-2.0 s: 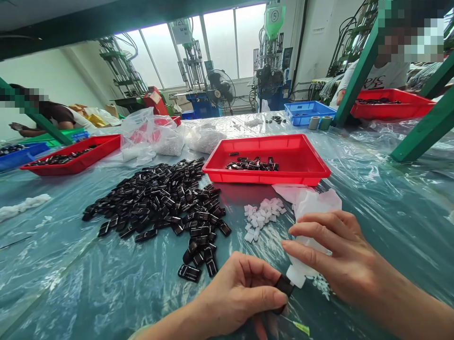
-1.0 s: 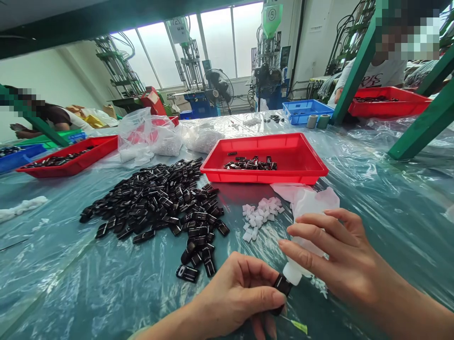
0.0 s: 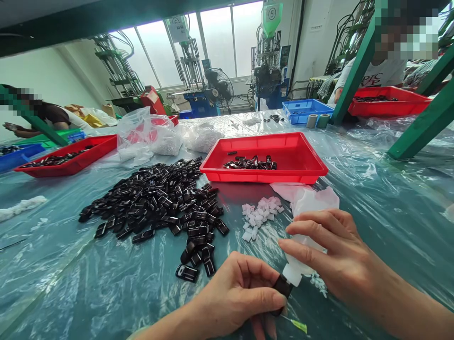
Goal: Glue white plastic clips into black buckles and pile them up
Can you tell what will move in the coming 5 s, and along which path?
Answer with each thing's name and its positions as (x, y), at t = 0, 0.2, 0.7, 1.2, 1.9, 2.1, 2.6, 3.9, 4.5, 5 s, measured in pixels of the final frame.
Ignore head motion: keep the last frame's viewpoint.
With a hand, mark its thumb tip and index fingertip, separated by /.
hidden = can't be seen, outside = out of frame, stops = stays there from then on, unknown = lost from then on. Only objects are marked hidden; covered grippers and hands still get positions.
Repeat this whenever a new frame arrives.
translucent glue bottle: (303, 253) (304, 253) (355, 177) (350, 189) stops
black plastic buckle: (282, 289) (281, 289) (274, 277) (267, 266) (270, 273) (273, 278) (273, 275) (273, 275) (273, 274) (273, 271)
left hand: (292, 300)/(288, 296) (292, 299)/(286, 290) (289, 288)/(279, 280) (283, 278)/(275, 270) (283, 285)/(277, 277) (284, 289)/(282, 280) (280, 287)/(282, 282) (277, 286)/(284, 291) (282, 281)/(284, 287) (283, 280)/(282, 281)
right hand: (309, 244)/(285, 248) (310, 242)/(285, 248) (331, 182)/(338, 179) (342, 177)/(353, 167) (276, 217)/(270, 222) (275, 214)/(270, 219) (284, 257)/(278, 267) (284, 273)/(281, 288) (288, 274)/(279, 286) (287, 267)/(280, 278)

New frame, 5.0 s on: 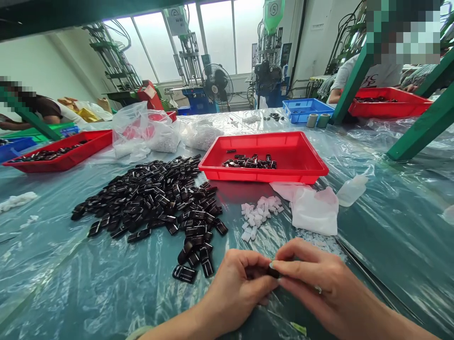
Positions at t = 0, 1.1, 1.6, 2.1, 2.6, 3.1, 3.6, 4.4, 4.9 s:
black plastic buckle: (273, 272) (280, 281) (266, 267) (279, 287) (277, 282) (275, 281) (274, 279) (271, 276) (255, 208)
small white plastic clip: (272, 265) (283, 277) (282, 279) (281, 281) (278, 275) (276, 275) (275, 273) (272, 270) (256, 196)
left hand: (284, 281)/(282, 282) (287, 295)/(288, 292) (276, 254)/(269, 272) (287, 301)/(284, 298) (285, 296)/(285, 297) (281, 293)/(276, 297) (282, 292)/(283, 294) (286, 288)/(279, 294) (264, 205)/(261, 210)
right hand: (288, 268)/(281, 280) (296, 264)/(302, 279) (283, 268)/(279, 282) (284, 271)/(285, 284) (281, 271)/(278, 284) (280, 271)/(277, 283) (281, 276)/(271, 281) (284, 277)/(272, 285) (288, 262)/(274, 244)

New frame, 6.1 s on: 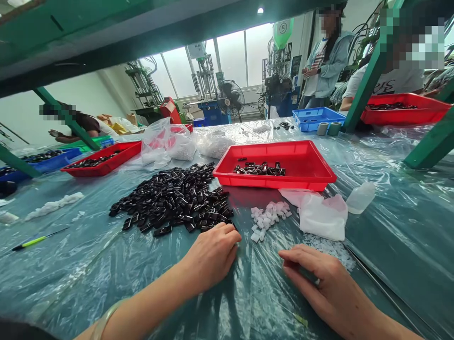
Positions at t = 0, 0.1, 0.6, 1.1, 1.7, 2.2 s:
black plastic buckle: hidden hidden (247, 244) (286, 256) (286, 270) (272, 254)
left hand: (233, 241)/(237, 250) (229, 243)/(236, 249) (247, 254)/(258, 244) (300, 270)/(289, 238) (294, 263)/(295, 253) (277, 241)/(275, 247)
right hand: (288, 264)/(277, 264) (288, 264)/(277, 265) (287, 260)/(276, 254) (288, 249)/(277, 243) (286, 257)/(286, 258) (278, 274)/(281, 289)

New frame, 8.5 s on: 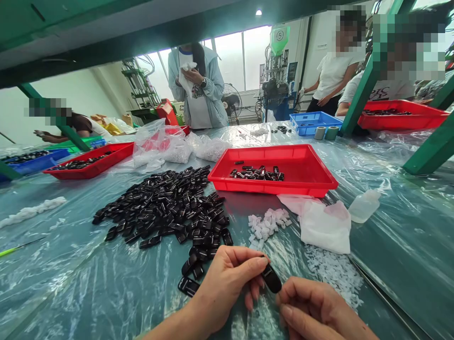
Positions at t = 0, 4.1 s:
black plastic buckle: (270, 277) (257, 284)
left hand: (270, 258)/(273, 269) (262, 269)/(259, 275)

